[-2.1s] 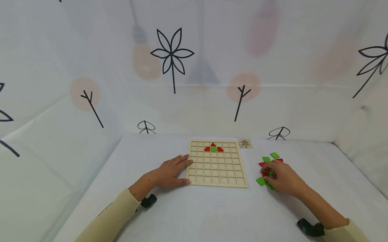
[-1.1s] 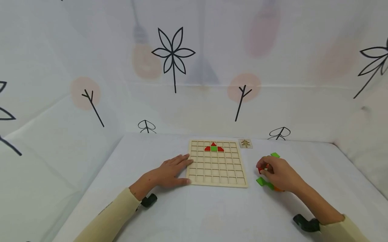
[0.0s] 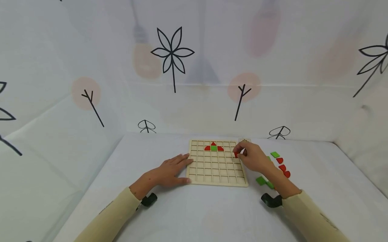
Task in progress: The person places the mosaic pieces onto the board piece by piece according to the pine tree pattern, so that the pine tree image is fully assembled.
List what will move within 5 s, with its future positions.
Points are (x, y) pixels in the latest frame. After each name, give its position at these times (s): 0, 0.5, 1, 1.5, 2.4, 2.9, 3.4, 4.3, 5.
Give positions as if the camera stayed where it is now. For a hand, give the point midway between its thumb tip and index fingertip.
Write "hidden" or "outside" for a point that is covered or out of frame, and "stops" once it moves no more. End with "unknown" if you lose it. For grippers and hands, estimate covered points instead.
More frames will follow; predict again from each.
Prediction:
red quarter-round mosaic tile: (236, 155) (231, 153) stops
right hand: (243, 154) (236, 152) (234, 152) (233, 152) (241, 153) (257, 152) (275, 154) (287, 160) (288, 162)

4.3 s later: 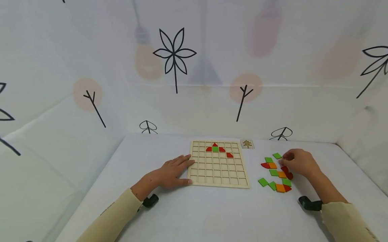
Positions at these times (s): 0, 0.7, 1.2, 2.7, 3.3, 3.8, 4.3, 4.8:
red quarter-round mosaic tile: (282, 161) (283, 160) (279, 156) (244, 153) (224, 153) (212, 151) (205, 151) (203, 154)
right hand: (290, 162) (290, 163) (283, 159) (252, 154) (231, 152) (219, 150) (212, 149) (210, 151)

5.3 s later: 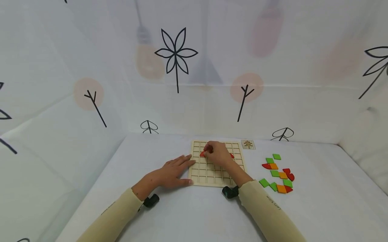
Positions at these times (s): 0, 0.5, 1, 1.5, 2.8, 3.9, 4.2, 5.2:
green square mosaic tile: (270, 161) (270, 161) (270, 161) (270, 161) (270, 160) (267, 158) (257, 155) (224, 152)
right hand: (210, 152) (211, 153) (220, 155) (236, 158) (274, 160) (272, 159) (263, 156) (230, 151)

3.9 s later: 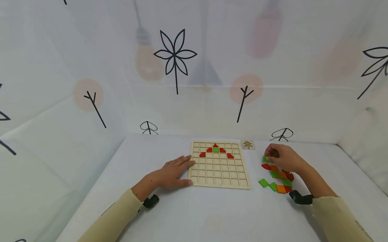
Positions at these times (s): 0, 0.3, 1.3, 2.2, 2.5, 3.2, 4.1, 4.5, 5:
green square mosaic tile: (266, 159) (257, 156) (223, 152) (209, 154) stops
right hand: (271, 159) (263, 156) (229, 152) (216, 152) (215, 153) (235, 153) (273, 150) (280, 157) (281, 158)

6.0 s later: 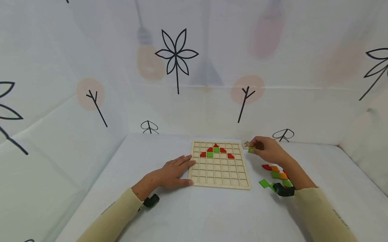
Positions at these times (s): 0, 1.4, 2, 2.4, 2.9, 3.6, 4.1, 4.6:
green square mosaic tile: (252, 150) (223, 154) stops
right hand: (256, 150) (229, 153) (231, 154) (240, 156) (263, 162) (279, 170) stops

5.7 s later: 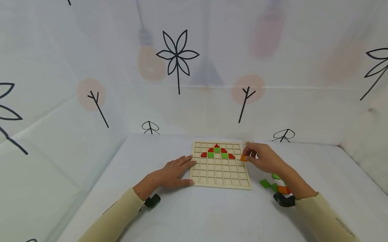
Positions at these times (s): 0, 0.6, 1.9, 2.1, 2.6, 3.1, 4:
orange square mosaic tile: (244, 158) (230, 153) (217, 156) stops
right hand: (250, 158) (235, 153) (223, 155) (225, 155) (242, 159) (262, 162) (272, 170)

